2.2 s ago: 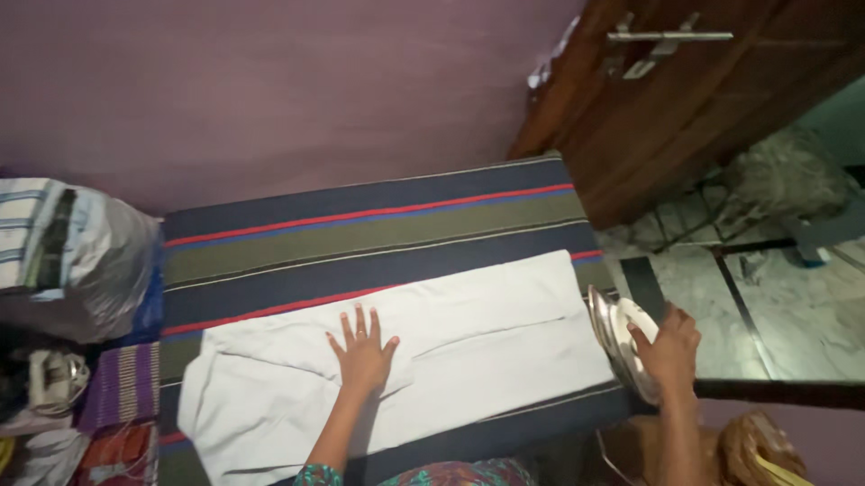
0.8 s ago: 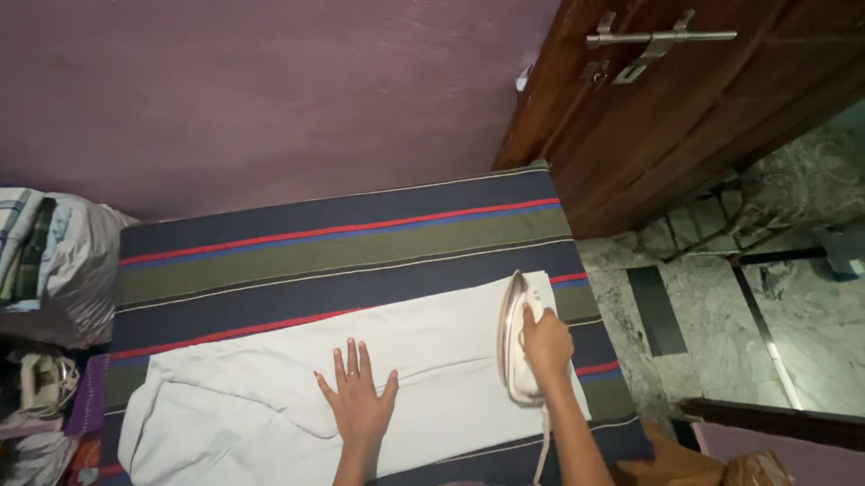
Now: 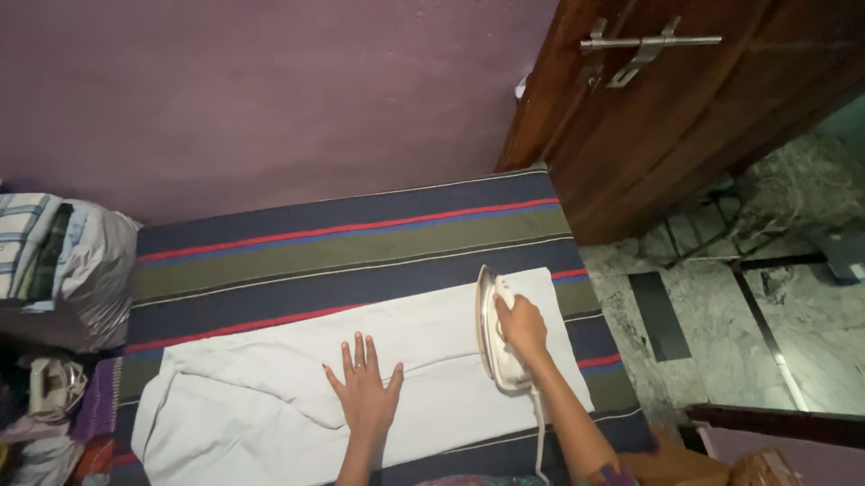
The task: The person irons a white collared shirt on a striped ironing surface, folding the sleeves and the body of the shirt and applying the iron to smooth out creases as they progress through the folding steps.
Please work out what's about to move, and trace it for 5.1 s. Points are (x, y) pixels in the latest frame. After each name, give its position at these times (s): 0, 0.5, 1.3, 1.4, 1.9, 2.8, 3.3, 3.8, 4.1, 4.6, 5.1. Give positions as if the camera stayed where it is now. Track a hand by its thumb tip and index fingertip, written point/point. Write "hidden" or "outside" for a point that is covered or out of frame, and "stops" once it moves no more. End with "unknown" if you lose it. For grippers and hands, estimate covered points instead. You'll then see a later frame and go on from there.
white electric iron: (503, 333) (486, 373) (460, 373) (453, 357) (444, 389) (422, 383) (410, 363) (373, 389) (343, 361) (344, 398) (288, 399)
left hand: (400, 366)/(367, 337) (396, 365)/(364, 337) (389, 368)/(364, 339) (388, 368)/(364, 338) (378, 370)/(364, 339) (372, 372)/(357, 342) (340, 367)/(327, 342) (277, 424)/(262, 400) (280, 434)/(269, 404) (195, 403)/(193, 393) (178, 372)/(190, 387)
right hand: (496, 297)/(510, 312) (473, 337)/(486, 345) (443, 337)/(453, 348) (436, 322)/(448, 335) (423, 365)/(439, 366) (397, 357)/(412, 356) (386, 335)/(401, 343) (352, 364)/(370, 368) (323, 338)/(344, 340) (320, 376)/(348, 380) (258, 375)/(295, 374)

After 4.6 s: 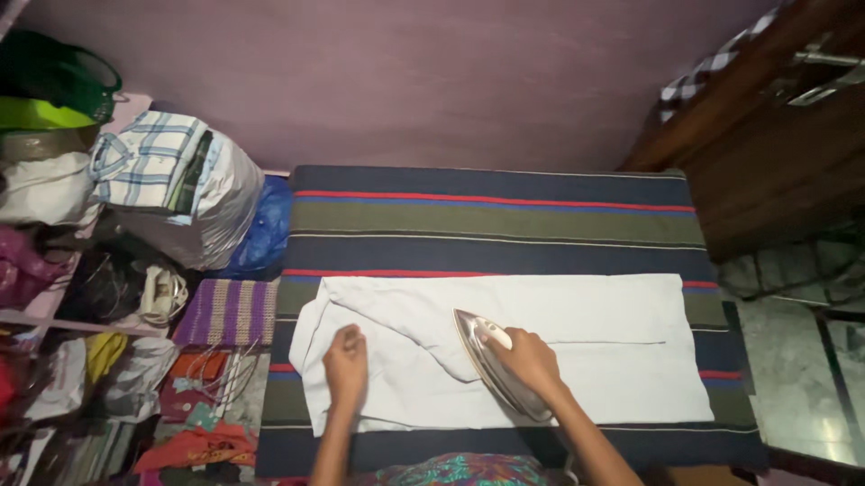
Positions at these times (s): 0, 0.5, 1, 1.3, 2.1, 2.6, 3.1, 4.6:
white electric iron: (500, 364) (441, 353) (426, 357) (421, 335) (419, 355) (403, 338) (402, 338) (372, 402)
left hand: (362, 335)/(355, 326) (341, 304)/(346, 319) (338, 300)/(344, 319) (344, 298)/(343, 321) (344, 302)/(343, 305) (325, 315)/(316, 310) (302, 373)/(282, 374) (315, 429)/(304, 420)
right hand: (484, 339)/(500, 348) (429, 324)/(451, 331) (419, 340)/(438, 335) (415, 308)/(438, 312) (425, 337)/(440, 339) (399, 321)/(421, 320) (403, 316)/(430, 318) (351, 412)/(381, 397)

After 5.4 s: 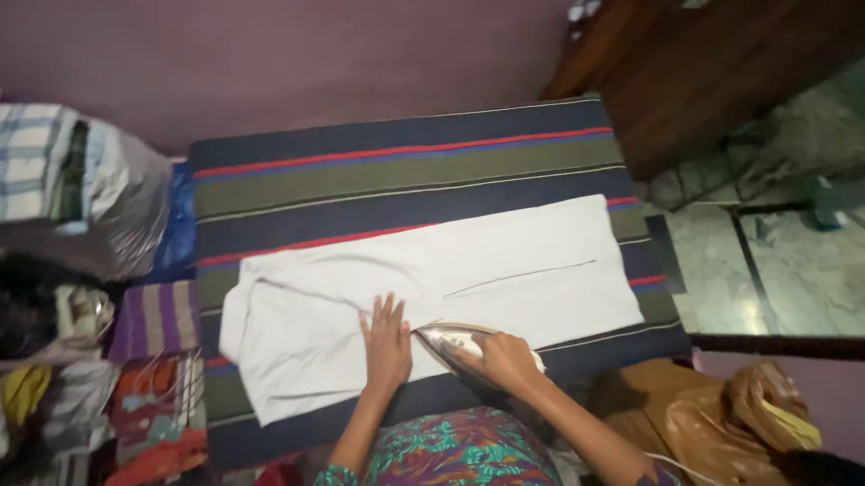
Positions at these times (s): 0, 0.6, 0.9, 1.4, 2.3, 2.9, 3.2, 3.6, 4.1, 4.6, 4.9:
white electric iron: (476, 354) (596, 335) (645, 332) (670, 295) (678, 269) stops
white collared shirt: (432, 300) (432, 300) (432, 300) (432, 300) (432, 300) (432, 300) (441, 310) (441, 312) (437, 315) (417, 323) (416, 321)
left hand: (403, 327)/(400, 304) (420, 326)/(412, 298) (421, 324)/(414, 296) (578, 284)/(581, 278) (757, 450)/(807, 434) (703, 437)/(735, 422) (705, 419)/(733, 406) (676, 370)/(693, 360) (567, 248)/(572, 241) (529, 275)/(525, 261) (541, 291)/(531, 256)
right hand: (452, 353)/(476, 347) (592, 312)/(602, 319) (647, 301)/(667, 322) (668, 263)/(684, 281) (641, 248)/(652, 241) (581, 261)/(609, 241) (583, 268)/(609, 256) (584, 269)/(604, 255) (583, 268)/(601, 243) (556, 296)/(553, 284) (614, 300)/(610, 282)

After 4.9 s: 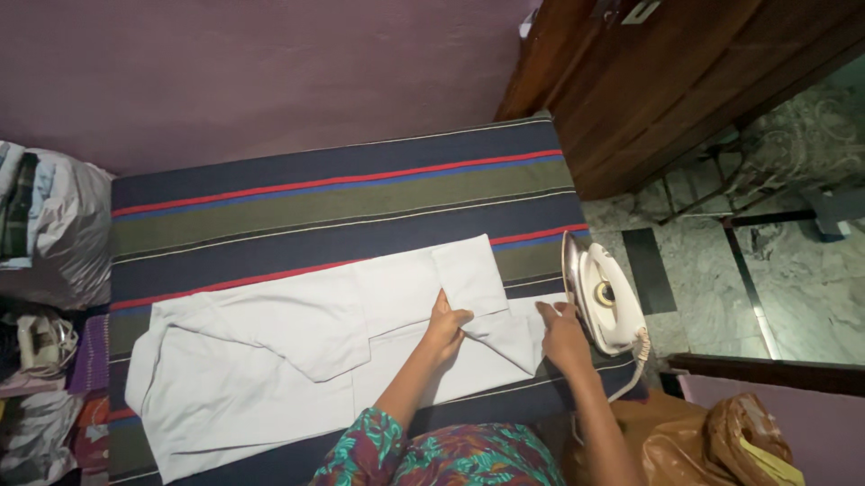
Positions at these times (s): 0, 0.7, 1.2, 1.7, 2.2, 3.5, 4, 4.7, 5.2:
white collared shirt: (335, 354) (340, 353) (339, 357) (330, 356) (330, 355) (323, 359) (319, 360) (286, 365) (261, 371)
left hand: (470, 317)/(463, 279) (480, 326)/(466, 291) (478, 329)/(470, 296) (476, 332)/(468, 297) (484, 359)/(466, 313) (462, 323)/(473, 316) (461, 315)/(468, 320) (437, 305)/(436, 293) (287, 339)/(283, 318)
right hand: (549, 324)/(544, 305) (544, 344)/(538, 338) (505, 353)/(509, 328) (494, 397)/(477, 386) (493, 355)/(508, 337) (468, 343)/(479, 316) (474, 339)/(474, 324) (452, 318)/(453, 289) (297, 356)/(303, 324)

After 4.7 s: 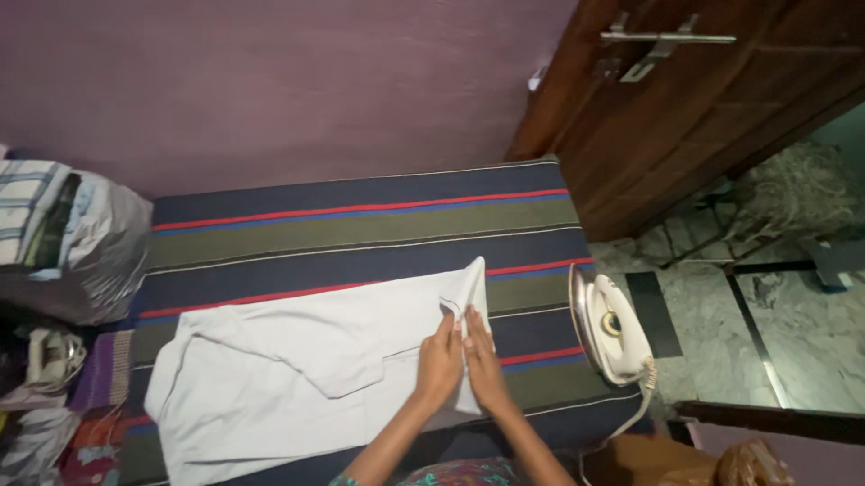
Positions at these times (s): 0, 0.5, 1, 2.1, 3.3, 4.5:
white collared shirt: (318, 370) (297, 377) (284, 379) (288, 382) (300, 383) (295, 372)
left hand: (453, 325)/(452, 315) (309, 352)/(305, 333) (258, 381)/(261, 346) (216, 381)/(205, 381) (201, 331)/(199, 338) (257, 454)/(258, 435)
right hand: (467, 340)/(468, 312) (319, 369)/(324, 339) (271, 387)/(278, 356) (245, 405)/(237, 373) (386, 349)/(396, 346) (386, 351)/(398, 335)

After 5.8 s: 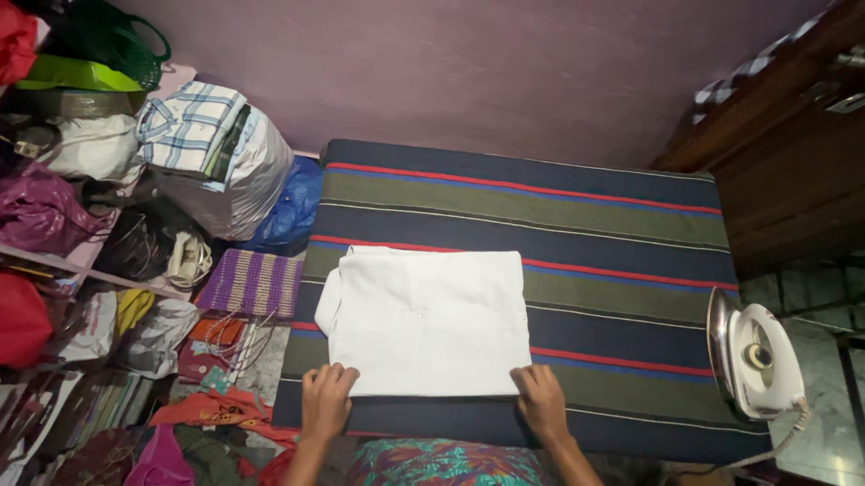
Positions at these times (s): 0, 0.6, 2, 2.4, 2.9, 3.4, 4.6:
left hand: (343, 391)/(355, 374) (356, 276)/(350, 250) (433, 354)/(444, 340) (416, 318)/(427, 300) (385, 315)/(389, 311) (361, 300)/(366, 295) (358, 246)/(346, 252)
right hand: (521, 392)/(513, 371) (526, 394)/(518, 372) (463, 339)/(469, 326) (476, 345)/(479, 330) (416, 293)/(420, 272) (480, 310)/(482, 295) (502, 335)/(505, 324)

